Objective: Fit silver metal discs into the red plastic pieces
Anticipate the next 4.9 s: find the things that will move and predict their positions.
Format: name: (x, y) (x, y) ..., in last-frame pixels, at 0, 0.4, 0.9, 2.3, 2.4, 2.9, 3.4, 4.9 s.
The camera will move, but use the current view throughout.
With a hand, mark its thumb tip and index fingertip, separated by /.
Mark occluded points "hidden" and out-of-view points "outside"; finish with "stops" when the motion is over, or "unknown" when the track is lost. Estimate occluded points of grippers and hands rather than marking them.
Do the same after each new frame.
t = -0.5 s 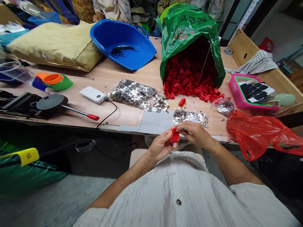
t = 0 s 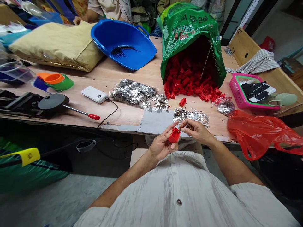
red plastic piece: (174, 136) (174, 142) (173, 134) (174, 129) (172, 128) (170, 130) stops
small brass-handled pick tool: hidden (203, 130) hidden (192, 124) (194, 122) (203, 131) stops
left hand: (173, 131)/(178, 122) (174, 136)/(178, 129) (174, 136)/(174, 131) (177, 133)/(174, 126) (174, 131)/(172, 123) (172, 134)/(175, 126) (171, 134)/(177, 128) (171, 129)/(168, 132)
right hand: (181, 129)/(180, 129) (177, 138)/(182, 136) (186, 126)/(186, 125) (183, 124)/(184, 125) (186, 122)/(187, 123) (181, 130)/(178, 127) (177, 134)/(175, 134) (173, 136)/(171, 129)

